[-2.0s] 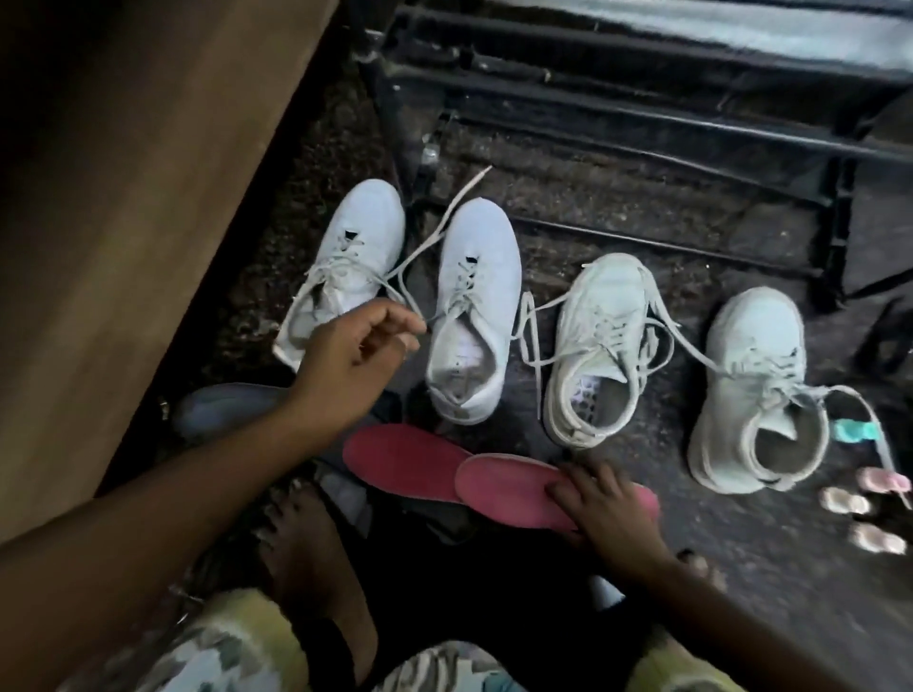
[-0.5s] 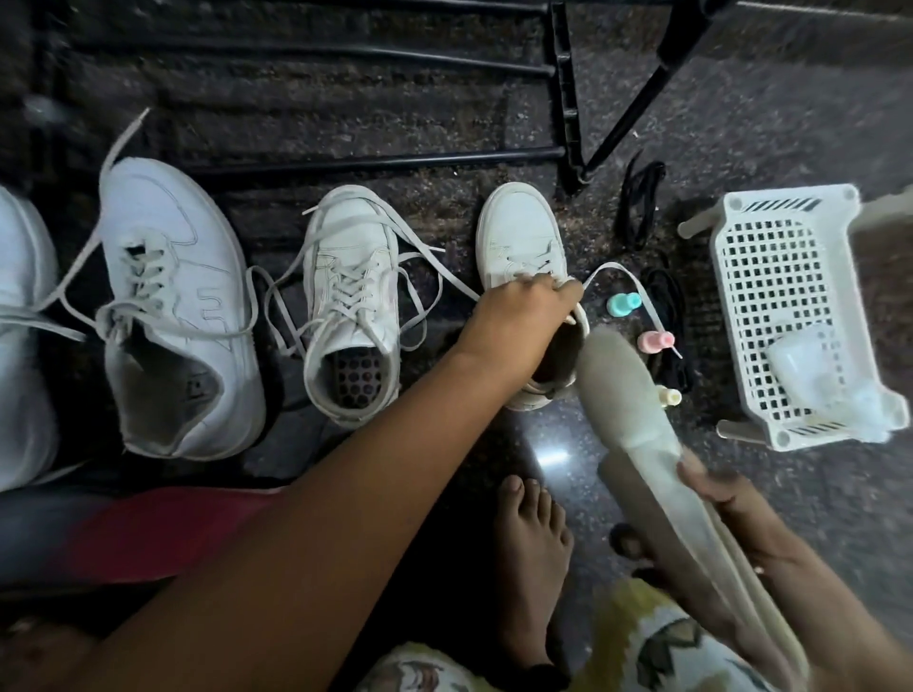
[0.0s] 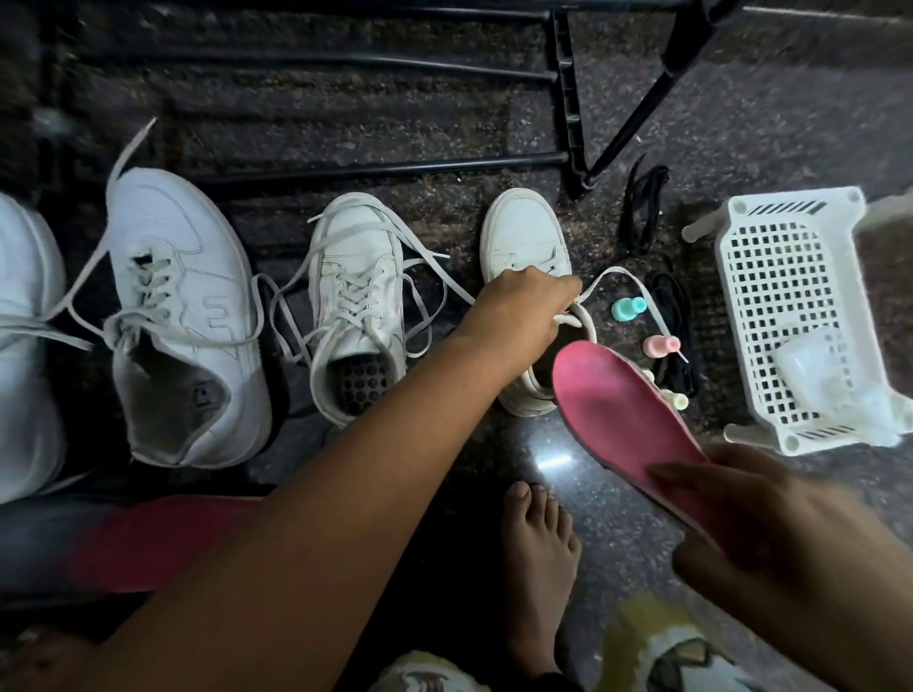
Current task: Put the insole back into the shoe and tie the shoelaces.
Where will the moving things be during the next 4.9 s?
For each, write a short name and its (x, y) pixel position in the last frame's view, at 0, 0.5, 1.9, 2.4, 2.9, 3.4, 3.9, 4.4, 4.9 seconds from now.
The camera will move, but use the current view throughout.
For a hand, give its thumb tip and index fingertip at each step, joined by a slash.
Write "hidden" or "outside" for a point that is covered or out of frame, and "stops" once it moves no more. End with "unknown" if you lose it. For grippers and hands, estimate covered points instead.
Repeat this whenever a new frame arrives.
pink insole: (649, 442) (650, 409) (560, 353) (559, 352) (557, 350) (554, 351) (552, 351) hidden hidden
left hand: (550, 309)/(557, 302) (548, 310)/(558, 301) (552, 316)/(558, 312) (544, 309)/(546, 302) (544, 309)/(545, 303) (545, 313)/(547, 306) (547, 320)/(551, 315) (541, 324)/(547, 318) (544, 328)/(546, 322)
right hand: (675, 564)/(635, 500) (531, 489)/(558, 477) (546, 371)/(545, 365) (532, 327)/(545, 338) (583, 401)/(562, 376) (551, 357)/(548, 384) (518, 411)/(535, 362) (493, 389)/(543, 341) (510, 404)/(539, 355)

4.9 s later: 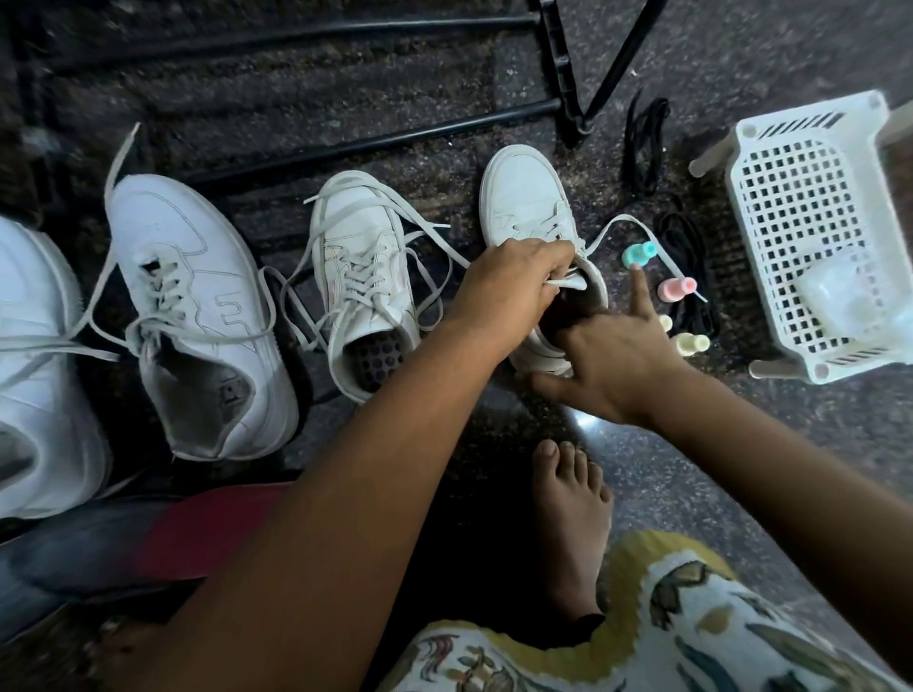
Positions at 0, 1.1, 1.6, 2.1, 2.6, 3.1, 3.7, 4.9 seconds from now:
left hand: (554, 284)/(555, 277) (545, 298)/(556, 260) (526, 281)/(522, 243) (512, 279)/(510, 276) (489, 257)/(489, 263) (467, 260)/(469, 270) (445, 256)/(451, 265) (579, 220)/(599, 175)
right hand: (528, 365)/(552, 313) (539, 351)/(547, 334) (590, 311)/(572, 305) (583, 247)/(580, 241) (663, 240)/(661, 245) (670, 242)/(675, 254) (702, 242)/(692, 274) (580, 219)/(617, 185)

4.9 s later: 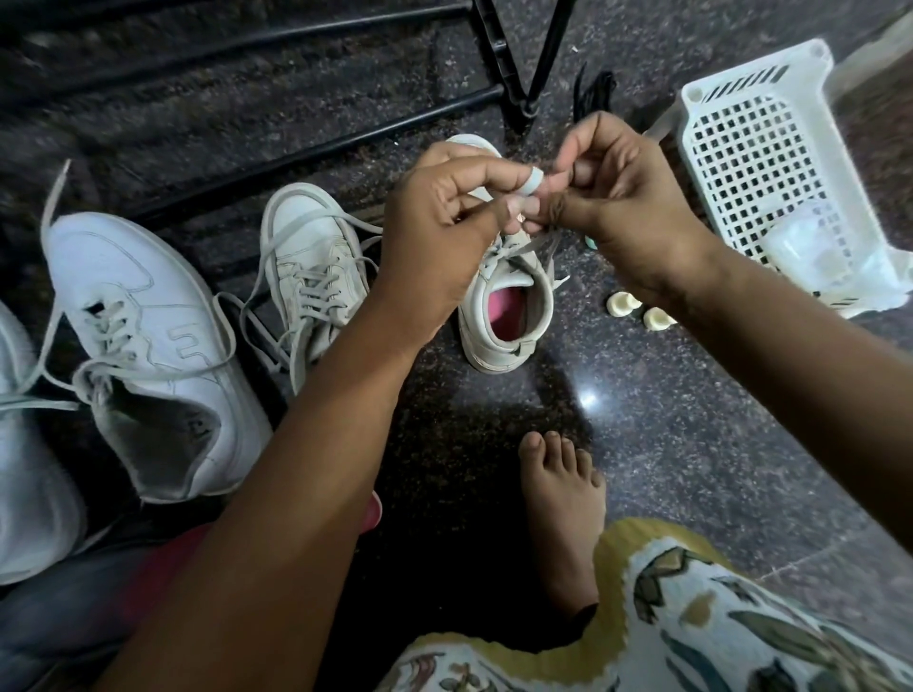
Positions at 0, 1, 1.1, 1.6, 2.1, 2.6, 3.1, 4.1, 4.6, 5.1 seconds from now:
pink insole: (171, 568) (171, 568) (171, 568) (171, 568) (171, 568) (171, 568) (171, 568) (293, 578) (319, 557) (315, 535)
left hand: (522, 207)/(534, 158) (519, 223)/(509, 241) (506, 218)/(506, 240) (510, 210)/(512, 250) (434, 258)/(436, 263) (408, 259)/(410, 266) (379, 242)/(372, 217) (291, 591)/(305, 500) (338, 426)/(359, 413) (349, 442)/(367, 422)
right hand: (523, 206)/(555, 167) (528, 212)/(523, 184) (541, 206)/(537, 189) (507, 228)/(507, 242) (586, 200)/(589, 216) (613, 216)/(611, 232) (597, 207)/(604, 197) (361, 575)/(347, 521) (357, 582)/(400, 538) (348, 591)/(395, 571)

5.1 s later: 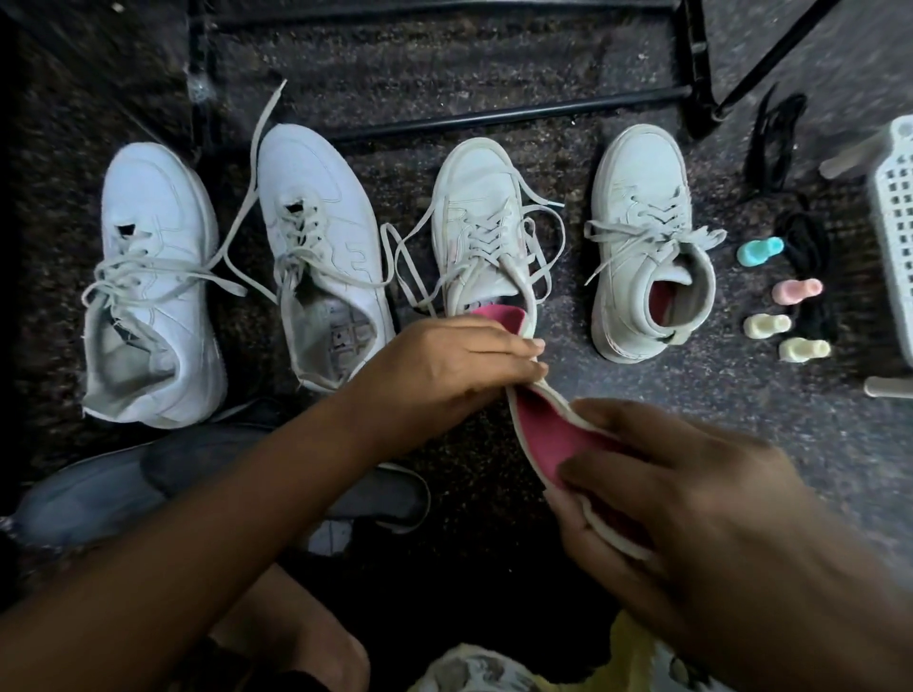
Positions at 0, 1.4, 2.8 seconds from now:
pink insole: (549, 421) (509, 352) (490, 329)
left hand: (519, 372)/(535, 359) (469, 281)/(482, 265) (496, 259)/(493, 258)
right hand: (557, 482)/(574, 487) (537, 402)/(519, 386) (461, 355)/(480, 337)

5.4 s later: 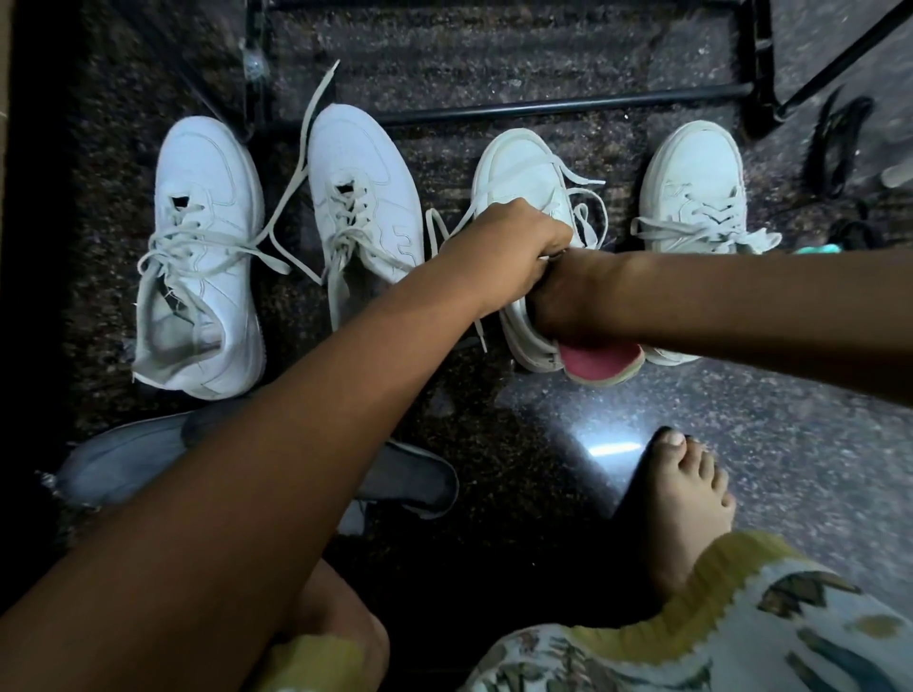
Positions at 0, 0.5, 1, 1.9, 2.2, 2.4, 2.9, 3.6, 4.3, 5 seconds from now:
pink insole: hidden (587, 370) (562, 325) (553, 304) (545, 297) (550, 286) (563, 326) stops
off-white lace-up sneaker: (524, 247) (527, 253) (528, 248) (533, 249) (533, 245) (531, 244) (540, 256) (543, 260) (558, 259) (560, 261)
left hand: (534, 262)/(536, 267) (535, 263)/(537, 266) (541, 259)/(533, 262) (548, 266)/(543, 263) (545, 267)/(541, 264) (544, 267)/(543, 263) (545, 294)/(552, 254) (495, 279)/(495, 285) (519, 183)/(531, 214) (581, 178)/(576, 177)

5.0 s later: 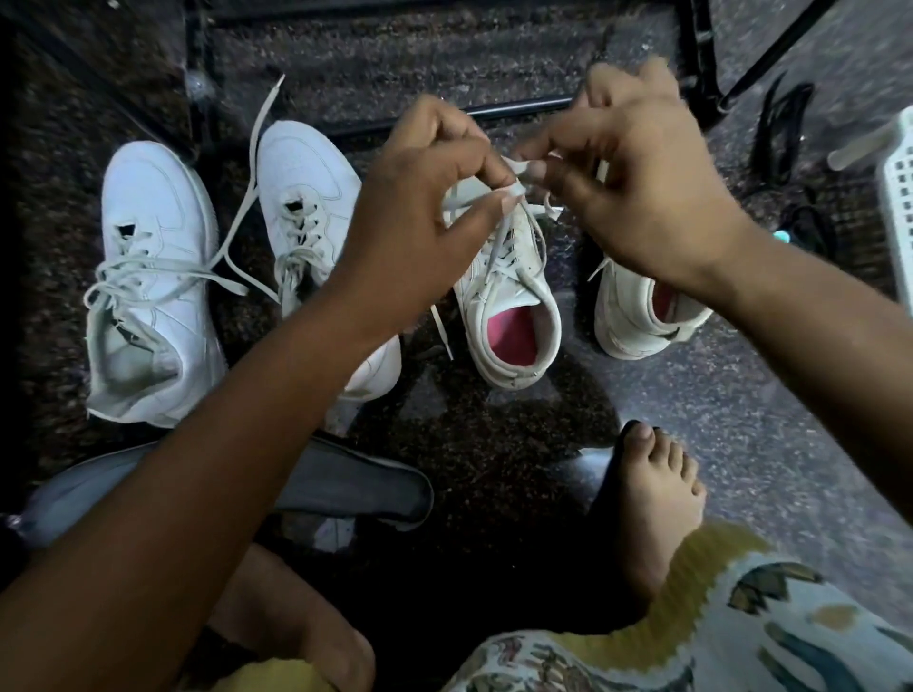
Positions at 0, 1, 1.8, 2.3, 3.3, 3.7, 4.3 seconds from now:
left hand: (512, 189)/(509, 188) (522, 202)/(536, 184) (490, 170)/(490, 192) (490, 222)/(458, 215) (488, 225)/(448, 220) (491, 226)/(454, 221) (484, 205)/(480, 215)
right hand: (529, 165)/(504, 156) (512, 138)/(507, 173) (522, 88)/(532, 105) (531, 233)/(583, 198) (551, 241)/(558, 248) unknown

